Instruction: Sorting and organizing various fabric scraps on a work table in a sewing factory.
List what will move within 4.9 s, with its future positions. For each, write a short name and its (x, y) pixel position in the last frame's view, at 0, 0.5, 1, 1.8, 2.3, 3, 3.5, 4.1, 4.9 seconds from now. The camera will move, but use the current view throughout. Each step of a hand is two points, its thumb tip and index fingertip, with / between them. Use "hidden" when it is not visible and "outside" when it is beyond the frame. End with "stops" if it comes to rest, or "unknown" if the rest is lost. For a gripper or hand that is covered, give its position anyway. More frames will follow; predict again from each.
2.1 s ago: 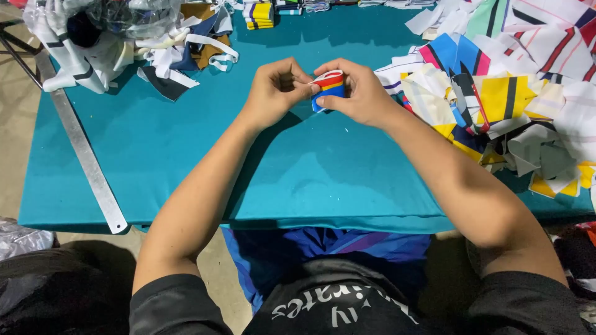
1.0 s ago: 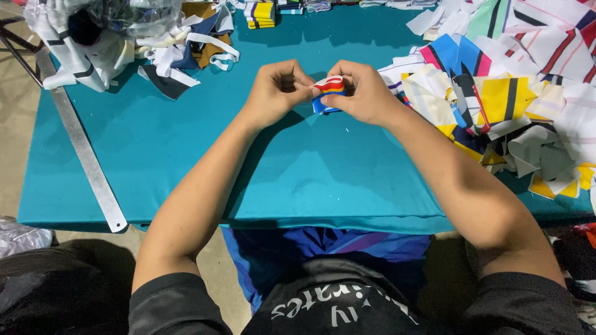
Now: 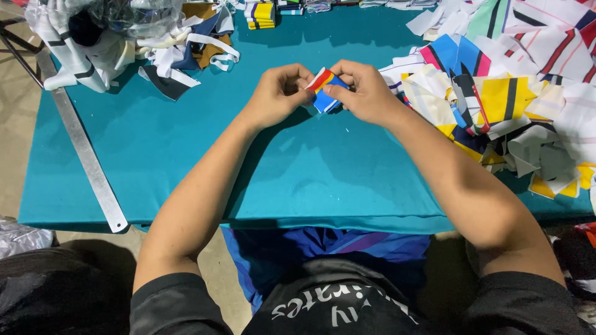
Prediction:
left hand: (316, 91)/(317, 88) (319, 83)/(317, 89) (318, 80)/(320, 83) (318, 73)/(320, 82) (319, 77)/(316, 90) (312, 72)/(311, 90) (310, 72)/(307, 88) (306, 73)/(303, 91) (316, 76)/(314, 91)
right hand: (323, 88)/(323, 86) (325, 87)/(325, 87) (323, 85)/(320, 88) (329, 73)/(327, 84) (328, 73)/(323, 82) (323, 76)/(320, 84) (320, 80)/(318, 85) (319, 82)/(315, 89) (324, 75)/(323, 89)

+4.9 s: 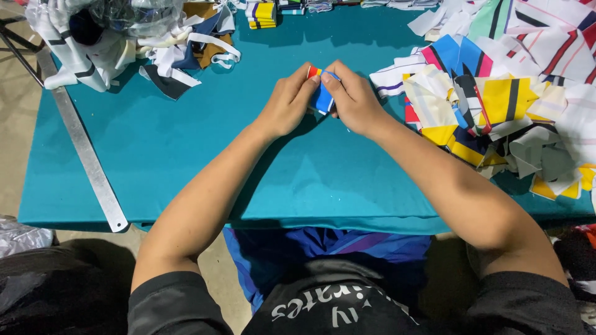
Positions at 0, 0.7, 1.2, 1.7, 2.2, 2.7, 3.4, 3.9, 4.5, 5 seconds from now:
folded blue fabric with red and yellow stripes: (321, 90) (319, 81) stops
left hand: (317, 76)/(315, 91) (312, 69)/(307, 86) (313, 74)/(309, 88) (318, 76)/(317, 82) (320, 84)/(317, 86) (313, 79)/(314, 75) (312, 75)/(314, 68) (311, 73)/(321, 68) (314, 80)/(319, 67) (315, 74)/(318, 86)
right hand: (325, 75)/(324, 88) (325, 72)/(325, 84) (325, 74)/(326, 89) (326, 71)/(322, 84) (326, 74)/(328, 82) (324, 77)/(325, 71) (329, 77)/(318, 75) (337, 76)/(319, 72) (334, 75)/(322, 73) (329, 80)/(322, 77)

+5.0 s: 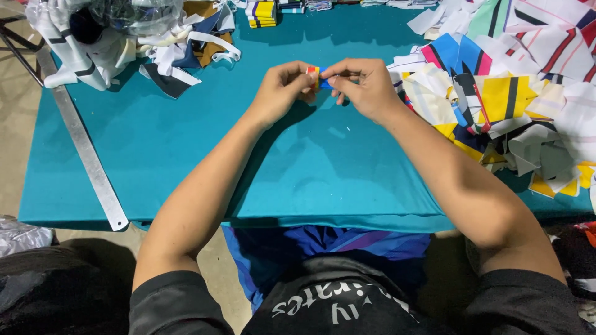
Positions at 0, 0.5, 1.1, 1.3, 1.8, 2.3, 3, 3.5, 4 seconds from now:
folded blue fabric with red and yellow stripes: (319, 79) (323, 74) (320, 72) (316, 71) (264, 15) (252, 11) (260, 6) stops
left hand: (315, 73)/(317, 85) (313, 69)/(313, 85) (311, 66)/(311, 78) (309, 64)/(304, 78) (246, 17)/(242, 33) (256, 39)/(251, 49) (264, 26)/outside (391, 179)/(402, 132) (427, 106)/(433, 88)
right hand: (329, 79)/(321, 76) (325, 74)/(320, 72) (324, 75)/(318, 73) (324, 71)/(317, 72) (278, 10)/(281, 26) outside/(273, 12) (335, 80)/(340, 66) (440, 58)/(429, 59) (471, 45)/(458, 49)

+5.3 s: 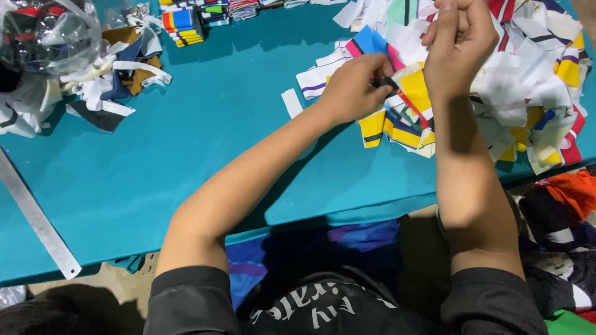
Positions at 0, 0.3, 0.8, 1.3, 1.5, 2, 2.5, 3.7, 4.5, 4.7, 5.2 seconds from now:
red and black thread snips: (402, 99) (382, 103) (365, 84) (419, 113) (410, 126) (432, 82) hidden (421, 23) (370, 74) (392, 53) (421, 23)
white scrap with purple stripes: (319, 76) (319, 76) (319, 76) (319, 76) (319, 76) (328, 69) (337, 63) (285, 79) (304, 75) (308, 75) (347, 129)
yellow and cream scrap with dark stripes: (372, 126) (372, 126) (372, 126) (372, 126) (372, 126) (372, 126) (372, 126) (343, 75) (356, 74) (354, 76) (366, 32)
black and white fabric scrap: hidden hidden hidden (369, 98) (369, 98) (369, 98) (369, 98) (369, 98) (369, 98) (369, 98) (377, 59)
left hand: (391, 89)/(389, 78) (362, 102)/(369, 83) (334, 81)/(333, 73) (369, 51)/(368, 46) (407, 55)/(410, 37) (362, 36)/(357, 55) (342, 78)/(337, 53) (264, 86)/(271, 37) (290, 94)/(291, 83) (288, 88)/(293, 83) (378, 78)/(362, 68)
right hand: (451, 3)/(434, 8) (374, 66)/(376, 59) (358, 86)/(367, 83) (395, 104)/(401, 106) (380, 118)/(394, 121) (398, 76)/(443, 19) (398, 7)/(409, 5) (403, 12)/(413, 5) (353, 86)/(359, 82) (361, 50)/(376, 62) (399, 10)/(398, 27)

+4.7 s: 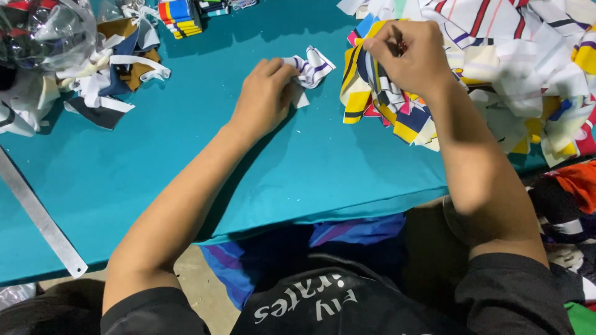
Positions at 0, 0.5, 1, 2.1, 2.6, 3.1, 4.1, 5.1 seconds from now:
red and black thread snips: (398, 45) (429, 13) (449, 14) (385, 49) (284, 86) (316, 46) (309, 66) (384, 30)
white scrap with purple stripes: (310, 69) (349, 123) stops
yellow and cream scrap with dark stripes: (359, 73) (372, 29) (385, 35) (351, 40) (341, 53) stops
black and white fabric scrap: (382, 86) (383, 53) hidden (233, 80) (247, 108) (259, 92) (256, 153) (263, 156)
small white fabric strip: hidden hidden hidden hidden hidden (298, 93) (275, 63) (352, 63)
left hand: (289, 83)/(294, 78) (385, 74)/(367, 62) (363, 77)/(384, 17) (219, 60)/(228, 69) (246, 79)/(245, 101) (232, 76)/(233, 78) (264, 95)/(253, 54) (276, 121)/(275, 111)
right hand: (366, 42)/(381, 54) outside/(405, 17) outside/(421, 14) (378, 61)/(379, 42) (254, 95)/(252, 82) (288, 45)/(295, 67) (287, 72)/(291, 67) (344, 38)/(344, 20)

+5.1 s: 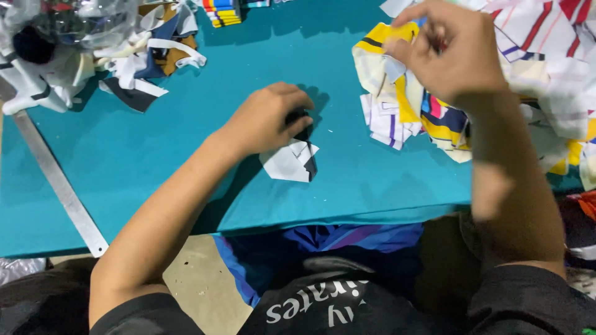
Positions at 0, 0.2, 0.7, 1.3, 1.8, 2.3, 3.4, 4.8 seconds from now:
red and black thread snips: (435, 39) (410, 110) (443, 90) (484, 67) (465, 80) outside (495, 32) (476, 58)
white scrap with purple stripes: (387, 121) (387, 121) (538, 32) (546, 27) outside stops
yellow and cream scrap with dark stripes: (386, 61) (386, 61) (438, 19) (439, 15) hidden hidden hidden hidden
black and white fabric scrap: (292, 154) (294, 160) (294, 160) (380, 137) (391, 151) stops
bunch of red, pink, navy and yellow scraps: hidden hidden (473, 83) (464, 94) (476, 99) (495, 86) (472, 95) (469, 114)
left hand: (308, 121)/(308, 111) (341, 124)/(346, 119) (361, 126)/(349, 112) (366, 141)/(374, 138) (416, 90)/(421, 78) (419, 63)/(415, 63) (440, 120)/(433, 113) (448, 79)/(426, 45)
right hand: (391, 44)/(394, 26) (396, 134)/(399, 92) outside/(554, 6) (484, 60)/(480, 71) (441, 98)/(452, 50) (556, 5)/(591, 9) (445, 44)/(475, 22) (447, 62)/(471, 33)

